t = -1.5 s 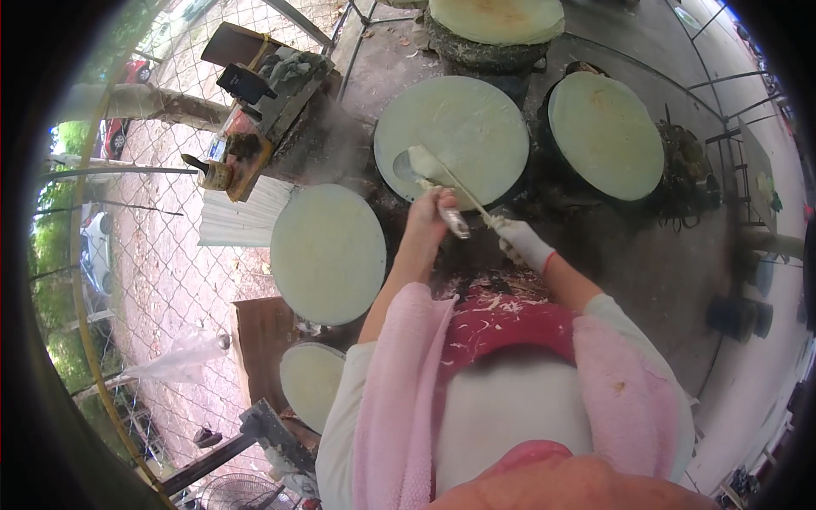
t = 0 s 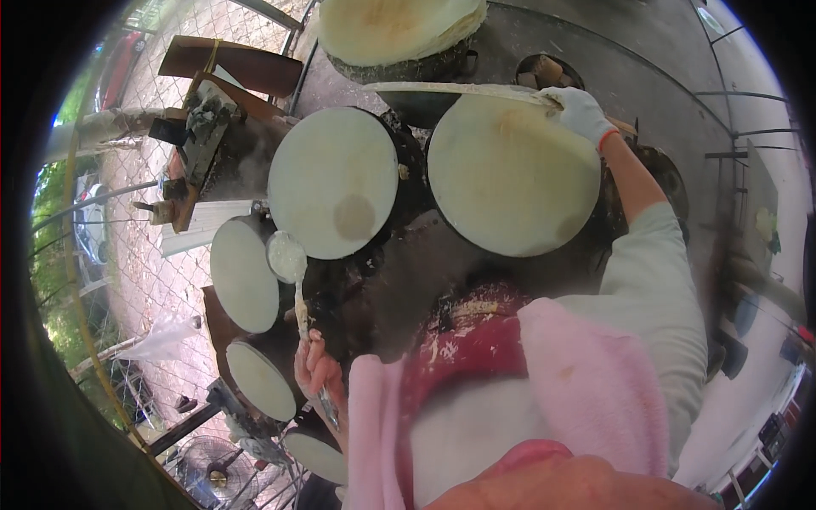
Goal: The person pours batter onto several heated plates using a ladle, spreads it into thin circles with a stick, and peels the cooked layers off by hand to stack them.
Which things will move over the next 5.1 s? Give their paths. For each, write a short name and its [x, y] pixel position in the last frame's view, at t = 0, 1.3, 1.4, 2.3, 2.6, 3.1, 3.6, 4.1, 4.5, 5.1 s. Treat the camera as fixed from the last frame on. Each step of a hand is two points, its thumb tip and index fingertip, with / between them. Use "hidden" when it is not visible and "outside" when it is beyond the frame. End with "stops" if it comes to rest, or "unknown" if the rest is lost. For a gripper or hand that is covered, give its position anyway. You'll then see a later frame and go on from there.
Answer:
metal ladle: [297, 291] [338, 372] [345, 385] [513, 503] [531, 470] [544, 448] [557, 489] outside outside [575, 340]
long flat wooden stick: [478, 91] [333, 51] [351, 56] [384, 365] [491, 441] [515, 441] [554, 452] [489, 454] [473, 450] [630, 223]
thin round pancake: [513, 172] outside [376, 3] hidden hidden hidden hidden hidden hidden hidden
left hand: [300, 344]/[314, 336] [357, 402]/[364, 392] [367, 414]/[373, 403] [528, 496]/[528, 490] [545, 470]/[546, 468] [556, 447]/[561, 442] [567, 481]/[566, 479] outside outside [567, 382]/[581, 377]
right hand: [556, 111]/[545, 95] [395, 0]/outside [392, 21]/[376, 17] [446, 349]/[430, 344] [514, 430]/[497, 426] [539, 434]/[525, 425] [572, 434]/[559, 425] [535, 427]/[522, 420] [524, 434]/[508, 424] [650, 270]/[647, 253]

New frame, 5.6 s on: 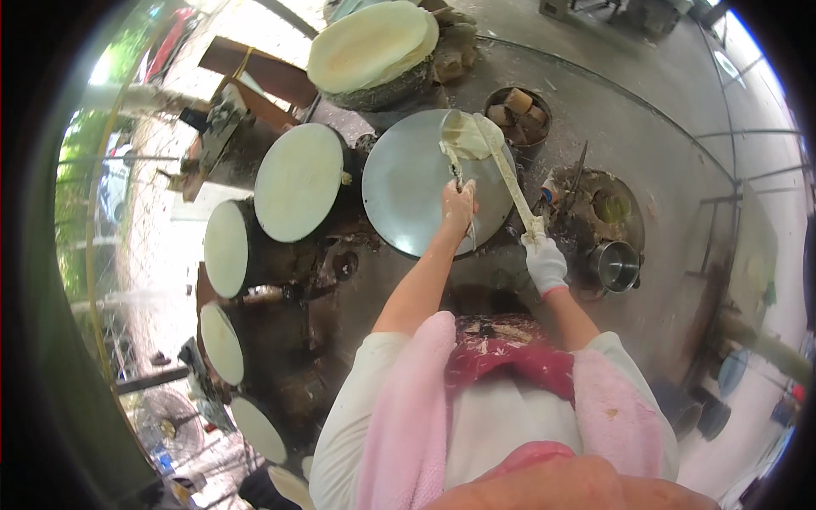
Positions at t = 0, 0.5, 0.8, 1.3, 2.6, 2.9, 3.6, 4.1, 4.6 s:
metal ladle: [455, 156] [370, 157] [331, 189] [322, 222] [338, 226] [362, 206] [299, 239] [294, 295] [318, 306]
long flat wooden stick: [510, 182] [515, 179] [479, 185] [492, 172] [448, 188] [440, 176] [388, 220] [411, 228] [481, 225]
left hand: [471, 181]/[472, 187] [373, 210]/[367, 203] [350, 234]/[352, 234] [342, 265]/[343, 266] [359, 264]/[355, 271] [363, 245]/[357, 249] [319, 291]/[320, 289] [320, 333]/[322, 333] [352, 348]/[352, 346]
right hand: [529, 239]/[538, 235] [509, 237]/[518, 227] [495, 227]/[502, 215] [509, 207]/[511, 198] [497, 196]/[493, 194] [489, 180]/[483, 172] [400, 250]/[400, 257] [447, 271]/[457, 271] [495, 258]/[506, 261]

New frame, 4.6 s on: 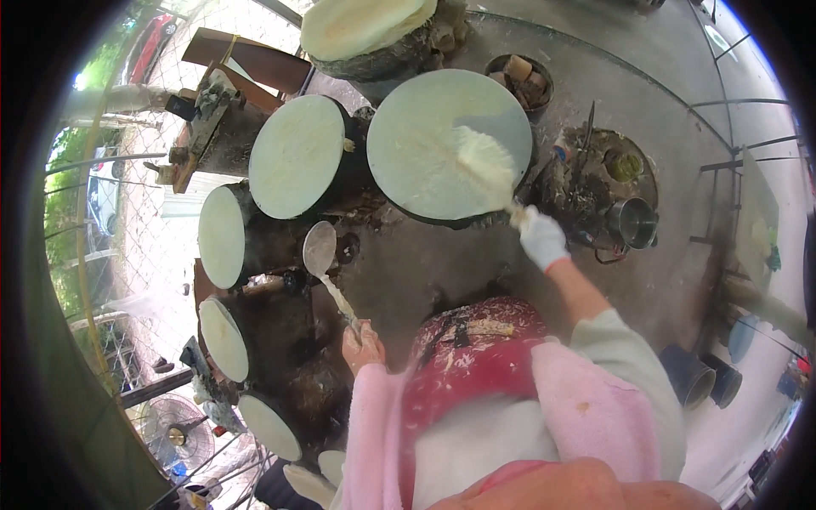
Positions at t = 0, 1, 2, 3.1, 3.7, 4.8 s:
metal ladle: [328, 280] [357, 259] [438, 159] [239, 367] [240, 431] [203, 405]
long flat wooden stick: [497, 185] [532, 137] [513, 178] [337, 250] [212, 305] [151, 291]
thin round pancake: [223, 339] [223, 339] [223, 339] [223, 339] [226, 346] [183, 340]
left hand: [368, 324]/[368, 322] [395, 308]/[394, 307] [454, 169]/[455, 174] [258, 387]/[270, 383] [257, 446]/[254, 439] [213, 419]/[215, 412]
right hand: [514, 217]/[525, 221] [542, 195]/[541, 181] [514, 229]/[513, 221] [379, 278]/[377, 261] [224, 315]/[226, 309] [167, 311]/[164, 292]

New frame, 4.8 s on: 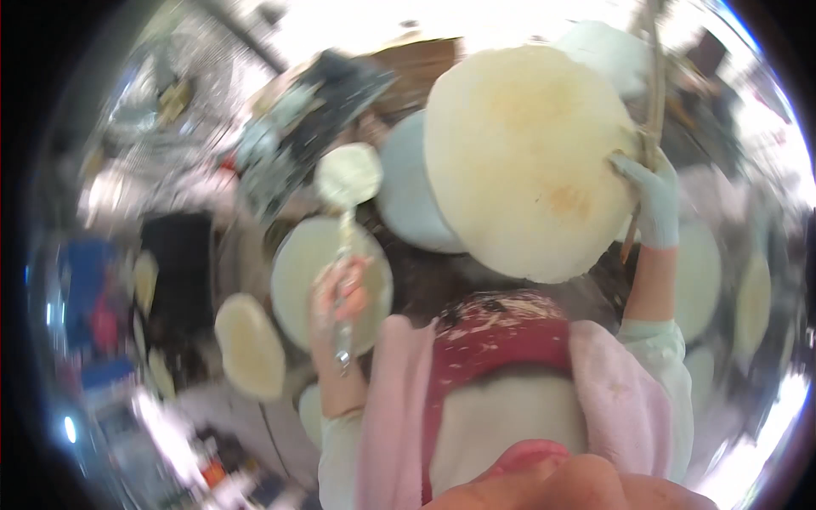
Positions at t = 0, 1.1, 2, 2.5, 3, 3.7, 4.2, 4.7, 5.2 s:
metal ladle: [347, 214] [547, 163] [455, 136] [373, 166] [324, 259] [367, 280] [390, 295] [369, 242] [446, 274]
long flat wooden stick: [653, 115] [745, 274] [515, 160] [500, 163] [484, 167] [467, 155] [454, 190] [474, 178] [493, 218]
thin round pancake: [533, 163] [769, 303] hidden hidden hidden hidden hidden hidden hidden
left hand: [338, 263]/[362, 261] [530, 180]/[542, 189] [458, 181]/[443, 171] [400, 217]/[403, 216] [379, 287]/[381, 283] [409, 309]/[414, 309] [426, 322]/[428, 323] [396, 274]/[393, 284] [458, 317]/[454, 322]
right hand: [622, 156]/[630, 131] [752, 308]/[754, 301] [549, 227]/[556, 210] [511, 210]/[521, 198] [507, 210]/[506, 203] [520, 176]/[518, 178] [519, 185]/[511, 185] [523, 163]/[513, 161] [554, 208]/[540, 202]

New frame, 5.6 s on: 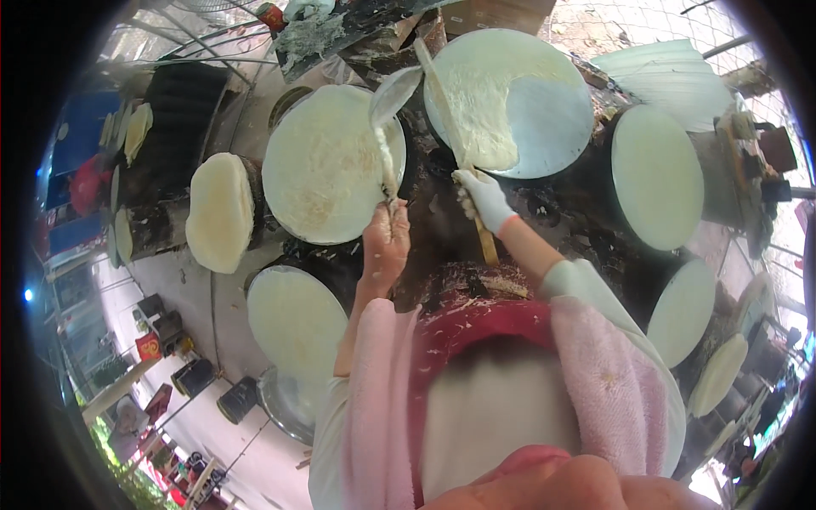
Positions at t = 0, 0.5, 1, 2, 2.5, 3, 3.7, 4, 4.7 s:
metal ladle: [384, 134] [362, 197] [400, 210] [432, 186] [446, 150] [509, 113] [417, 146] [282, 328] [372, 471]
long flat wooden stick: [454, 140] [484, 164] [543, 136] [589, 137] [556, 126] [537, 165] [505, 157] [441, 176] [274, 234]
left hand: [403, 209]/[405, 208] [390, 255]/[394, 254] [439, 267]/[441, 263] [461, 250]/[464, 250] [469, 204]/[470, 209] [520, 133]/[520, 137] [422, 207]/[446, 205] [320, 366]/[334, 357] [396, 475]/[392, 467]
right hand: [466, 175]/[466, 179] [516, 197]/[521, 200] [570, 184]/[574, 188] [596, 188]/[593, 179] [583, 173]/[575, 174] [555, 208]/[550, 204] [564, 193]/[563, 181] [495, 221]/[491, 199] [312, 199]/[300, 189]

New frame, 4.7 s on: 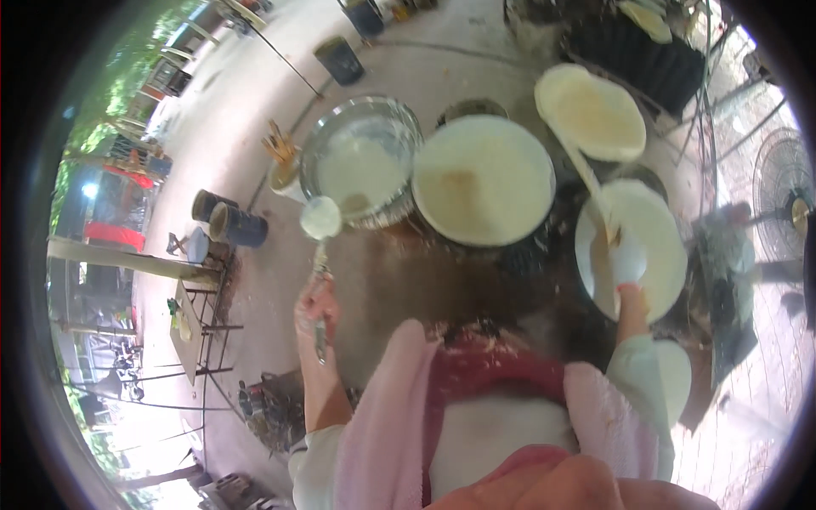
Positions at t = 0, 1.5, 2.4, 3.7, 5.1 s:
metal ladle: [320, 249] [273, 201] [302, 186] [343, 165] [352, 210]
long flat wooden stick: [589, 185] [412, 194] hidden [385, 201] [328, 244]
thin round pancake: [637, 245] [482, 177] [539, 53] hidden hidden
thin round pancake: [482, 180] hidden [554, 95] hidden hidden
left hand: [313, 279]/[328, 276] [261, 226]/[271, 225] [294, 208]/[303, 210] [343, 181]/[341, 187] [347, 218]/[348, 224]
right hand: [616, 236]/[623, 225] [441, 226]/[450, 189] outside [377, 223]/[379, 226] [322, 259]/[324, 264]

